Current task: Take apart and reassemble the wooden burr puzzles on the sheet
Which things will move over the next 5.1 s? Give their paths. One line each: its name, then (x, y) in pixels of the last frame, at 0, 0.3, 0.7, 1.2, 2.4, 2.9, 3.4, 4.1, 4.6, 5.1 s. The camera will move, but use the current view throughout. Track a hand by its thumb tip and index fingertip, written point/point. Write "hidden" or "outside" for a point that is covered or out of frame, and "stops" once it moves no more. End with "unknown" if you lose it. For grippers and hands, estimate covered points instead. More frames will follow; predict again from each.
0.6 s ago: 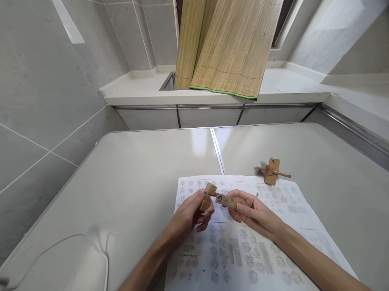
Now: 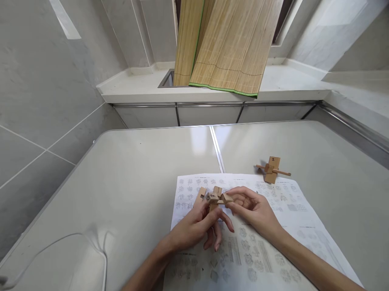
notched wooden puzzle bar: (215, 198) (216, 195) (218, 195) (223, 197) (224, 195) (217, 194) (201, 186) (209, 191) stops
notched wooden bar with marked end: (219, 199) (217, 198) (217, 198) (217, 199) (218, 201) (210, 197) (196, 189) (203, 191) stops
notched wooden puzzle bar with dark mark: (201, 196) (201, 196) (201, 196) (201, 196) (201, 196) hidden hidden (215, 209) (218, 204) (221, 202)
left hand: (225, 207)/(227, 210) (223, 204)/(222, 206) (222, 204)/(229, 208) (225, 204)/(233, 218) (224, 205)/(223, 221) (215, 199)/(216, 208) (197, 187)/(193, 208) (206, 189)/(210, 201) (206, 189)/(208, 203) (208, 189)/(212, 202)
right hand: (227, 204)/(226, 196) (230, 205)/(226, 198) (234, 206)/(230, 204) (236, 210)/(231, 219) (224, 212)/(222, 214) (222, 216)/(221, 209) (224, 210)/(221, 207) (219, 223)/(214, 211) (223, 215)/(216, 198) (224, 205)/(222, 194)

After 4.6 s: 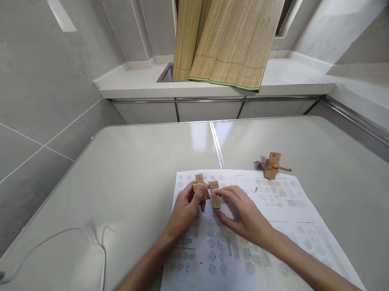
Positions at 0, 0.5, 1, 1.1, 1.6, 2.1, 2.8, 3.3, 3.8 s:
notched wooden puzzle bar: (207, 186) (208, 187) (203, 184) (204, 186) (210, 194) (211, 196) (212, 199) stops
notched wooden bar with marked end: (202, 187) (201, 185) (209, 195) (211, 197) (213, 208) (215, 207) (219, 206) stops
notched wooden puzzle bar with dark mark: (216, 200) (220, 198) (220, 194) (222, 195) (221, 200) (222, 200) (224, 201) stops
left hand: (204, 184)/(207, 198) (206, 184)/(210, 198) (203, 184)/(210, 195) (203, 184)/(211, 186) (208, 191)/(213, 187) (213, 196)/(220, 200) (229, 222)/(221, 189) (229, 223)/(221, 193) (231, 227)/(222, 188)
right hand: (222, 210)/(214, 194) (222, 201)/(221, 190) (227, 198)/(219, 191) (229, 196)/(219, 191) (229, 205)/(219, 196) (226, 217)/(216, 207) (229, 204)/(221, 196) (228, 204)/(221, 197) (225, 204)/(220, 206)

